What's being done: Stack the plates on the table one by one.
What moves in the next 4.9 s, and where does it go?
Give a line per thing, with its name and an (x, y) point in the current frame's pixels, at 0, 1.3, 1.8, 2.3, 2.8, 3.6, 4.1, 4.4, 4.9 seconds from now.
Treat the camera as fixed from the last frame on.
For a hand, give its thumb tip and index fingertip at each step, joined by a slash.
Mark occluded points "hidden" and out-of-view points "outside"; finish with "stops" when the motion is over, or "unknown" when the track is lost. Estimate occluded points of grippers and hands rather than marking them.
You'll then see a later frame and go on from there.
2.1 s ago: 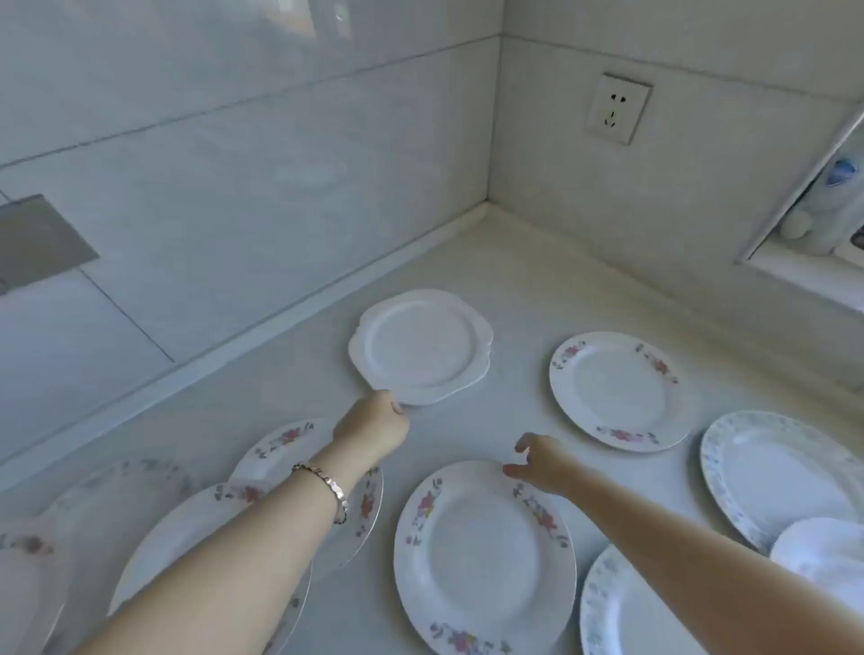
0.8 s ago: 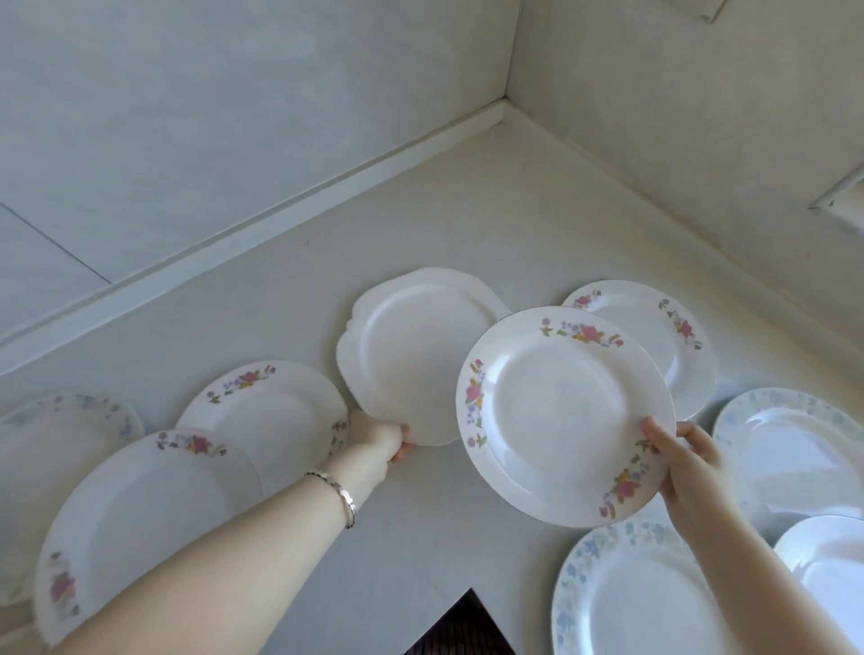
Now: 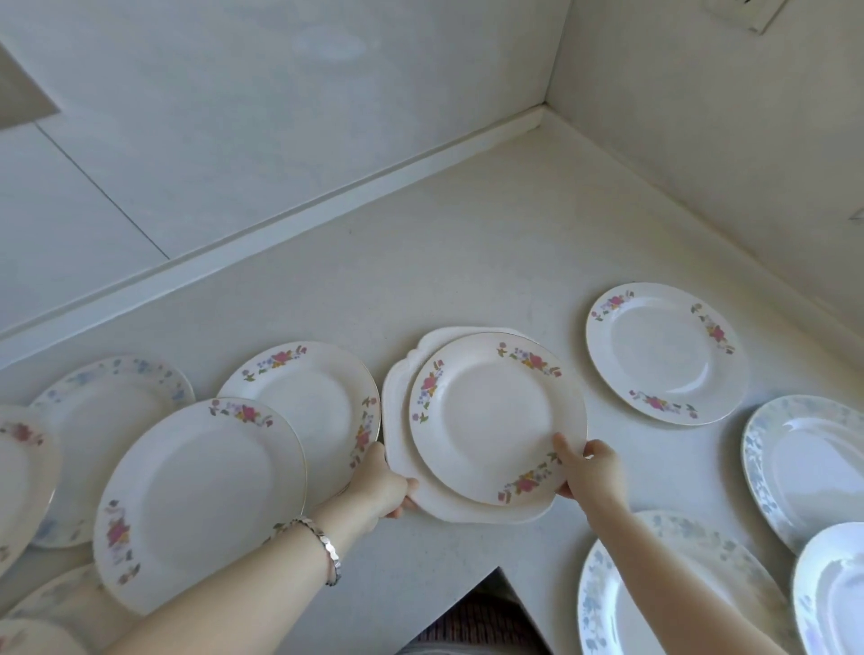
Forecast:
pink floral plate: (498, 419) (486, 406) (486, 406) (486, 406) hidden hidden hidden hidden hidden
pink floral plate: (200, 500) (217, 506) (367, 438) (474, 434) (482, 424) (477, 423) (477, 423) (477, 423) hidden
pink floral plate: (304, 412) (304, 412) (304, 412) (304, 412) (304, 412) (285, 415) (467, 404) (492, 435) (482, 422)
left hand: (412, 478)/(405, 462) (205, 421)/(171, 427) (285, 365)/(263, 391) (416, 387)/(387, 392) (428, 396)/(394, 382) (234, 456)/(226, 449) (381, 419)/(387, 421) (418, 434)/(411, 456) (409, 411)/(395, 403)
right hand: (556, 433)/(563, 457) (401, 486)/(411, 513) (464, 435)/(465, 434) (546, 435)/(556, 429) (550, 424)/(567, 414) (496, 438)/(497, 416) (530, 398)/(559, 376) (545, 442)/(567, 431) (532, 433)/(570, 414)

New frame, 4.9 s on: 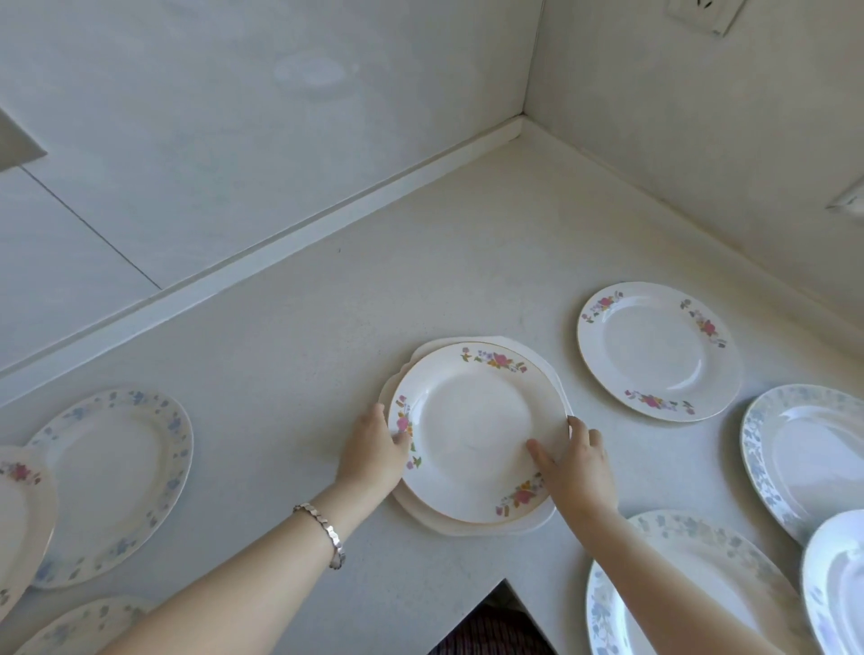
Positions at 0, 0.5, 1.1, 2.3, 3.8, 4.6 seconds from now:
pink floral plate: (659, 351) (659, 351) (645, 338) (478, 432) hidden hidden
pink floral plate: (837, 583) (837, 583) (837, 583) (837, 583) (562, 439) (481, 440)
left hand: (405, 426)/(391, 418) (415, 435)/(395, 405) (420, 437)/(394, 404) (409, 432)/(396, 409) (478, 407)/(468, 414) (415, 431)/(383, 437)
right hand: (530, 440)/(567, 418) (643, 405)/(633, 415) (656, 396)/(666, 385) (538, 456)/(555, 495) (609, 510)/(608, 509) (545, 478)/(566, 488)

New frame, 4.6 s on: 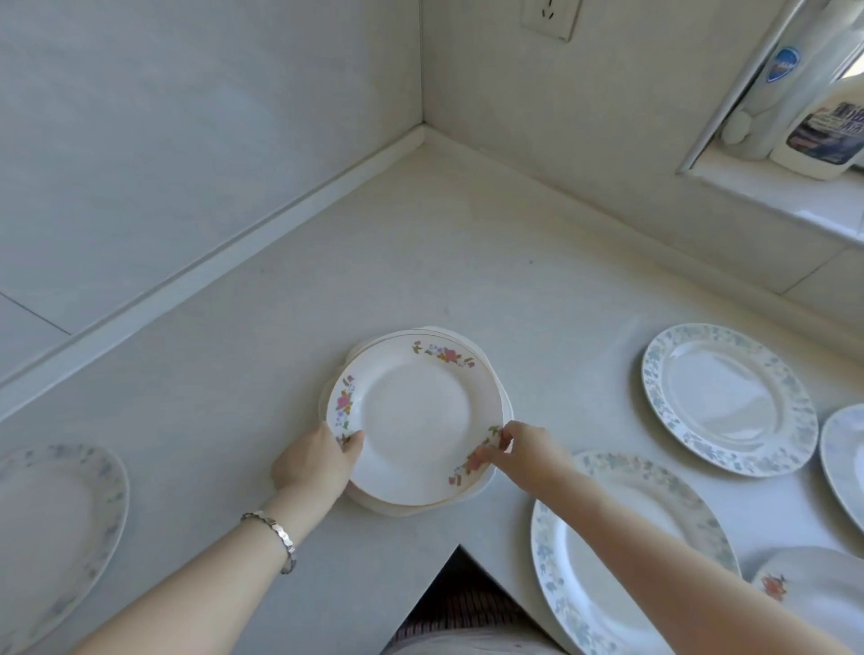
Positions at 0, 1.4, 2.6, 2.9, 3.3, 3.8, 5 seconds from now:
pink floral plate: (414, 419) (366, 392) hidden hidden hidden hidden hidden
blue floral plate: (635, 560) (495, 404) (417, 417) (415, 415) (415, 412) (412, 411) hidden
blue floral plate: (729, 398) (729, 398) (729, 398) (729, 398) (729, 398) (729, 398) (419, 416)
left hand: (355, 425)/(326, 438) (418, 397)/(408, 399) (329, 359)/(353, 353) (318, 362)/(349, 356) (327, 410)/(345, 403) (352, 425)/(343, 416) (351, 410)/(324, 428)
right hand: (479, 444)/(500, 448) (555, 331)/(573, 358) (492, 365)/(483, 352) (493, 369)/(483, 356) (495, 410)/(492, 388) (673, 403)/(658, 408) (489, 441)/(489, 406)

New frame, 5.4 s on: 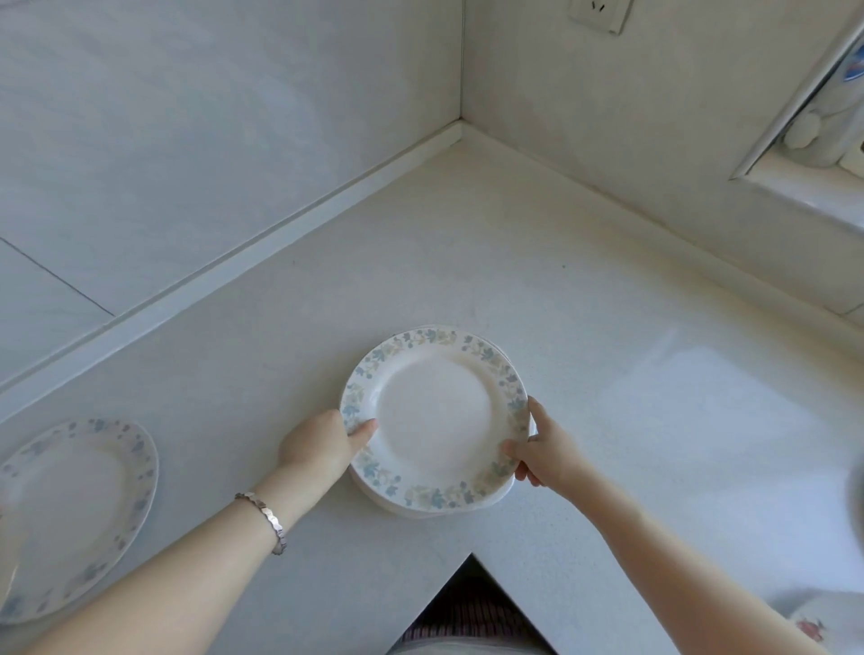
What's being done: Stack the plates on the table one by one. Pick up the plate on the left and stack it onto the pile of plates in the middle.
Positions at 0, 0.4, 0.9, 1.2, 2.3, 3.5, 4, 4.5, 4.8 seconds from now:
blue floral plate: (74, 516) (74, 516) (74, 516) (74, 516) (72, 506) (442, 403) (435, 417) (497, 467) hidden
pink floral plate: (7, 560) (7, 560) (7, 560) (7, 560) outside (262, 359) (281, 377) (405, 404) (450, 422)
left hand: (372, 414)/(341, 435) (366, 405)/(341, 375) (352, 410)/(354, 394) (174, 533)/(185, 537) outside (247, 441)/(227, 407) (261, 458)/(246, 426) (333, 483)/(334, 448) (371, 479)/(370, 473)
right hand: (506, 445)/(512, 393) (506, 370)/(517, 351) (461, 375)/(459, 334) (286, 441)/(277, 442) (125, 523)/(142, 511) (518, 416)/(506, 406) (509, 405)/(539, 444) (468, 349)/(482, 340) (496, 390)/(520, 374)

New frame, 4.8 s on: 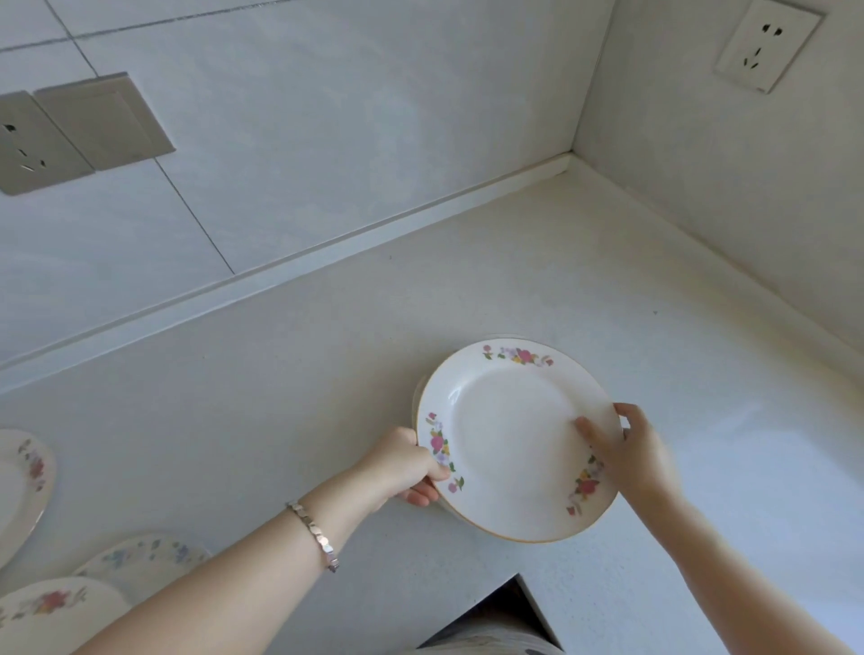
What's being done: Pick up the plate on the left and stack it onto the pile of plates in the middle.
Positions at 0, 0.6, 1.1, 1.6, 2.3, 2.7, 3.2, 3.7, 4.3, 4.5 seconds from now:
pink floral plate: (520, 439) (516, 425) (520, 417) (520, 417) (520, 417) (520, 417) (520, 417) (520, 417) hidden hidden
blue floral plate: (146, 563) (146, 563) (146, 563) (146, 563) outside (177, 539) (505, 408) (541, 418) (556, 430) hidden
pink floral plate: (61, 617) (61, 617) (61, 617) (61, 617) outside (75, 598) (291, 469) (354, 427) (434, 423) (495, 419)
left hand: (443, 473)/(443, 466) (435, 435)/(432, 443) (335, 444)/(335, 451) outside/(6, 623) outside outside (155, 440)/(178, 482) (220, 403)/(237, 448) (310, 373)/(334, 416) (382, 372)/(390, 395)
right hand: (577, 418)/(602, 408) (573, 404)/(605, 404) (446, 423)/(453, 391) (173, 587)/(219, 558) (192, 587)/(212, 574) (285, 474)/(281, 464) (588, 406)/(595, 392) (607, 404)/(609, 394) (565, 373)/(566, 361) (548, 383)/(569, 365)

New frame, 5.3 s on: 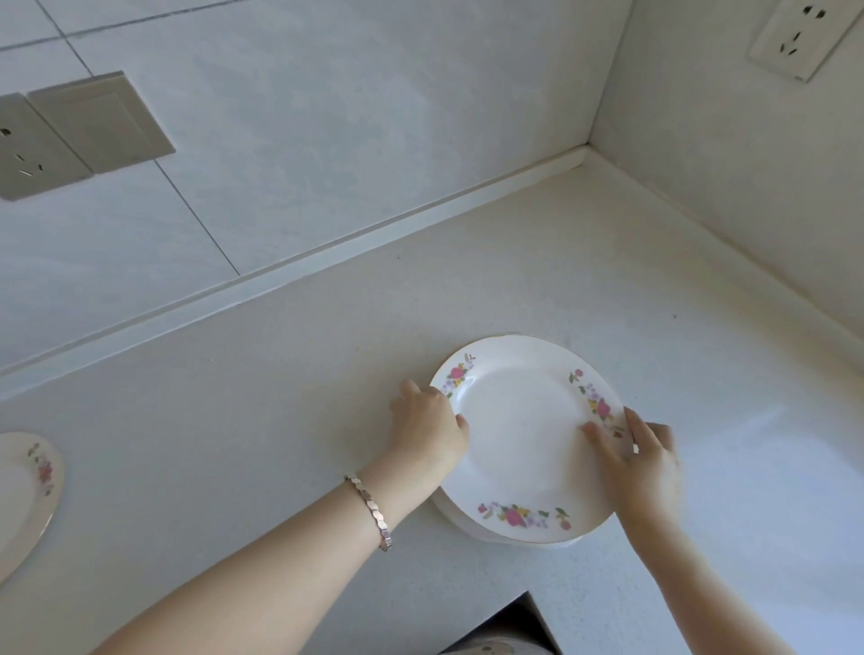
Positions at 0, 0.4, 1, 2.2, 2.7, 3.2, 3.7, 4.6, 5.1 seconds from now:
pink floral plate: (529, 439) (523, 434) (511, 413) (511, 413) (511, 413) (511, 413) hidden hidden hidden
blue floral plate: hidden hidden hidden outside outside (128, 535) (493, 424) (530, 429) (547, 499)
pink floral plate: (22, 500) (22, 500) (22, 500) (22, 500) (19, 510) (49, 464) (332, 320) (414, 328) (501, 380)
left hand: (455, 405)/(432, 401) (417, 391)/(428, 386) (403, 420)/(420, 433) outside outside outside (276, 388)/(267, 383) (360, 372)/(359, 360) (425, 403)/(429, 396)
right hand: (584, 422)/(608, 409) (611, 425)/(617, 410) (559, 427)/(568, 396) outside (137, 558)/(129, 554) (279, 477)/(274, 474) (583, 387)/(583, 388) (598, 423)/(624, 409) (586, 352)/(589, 364)

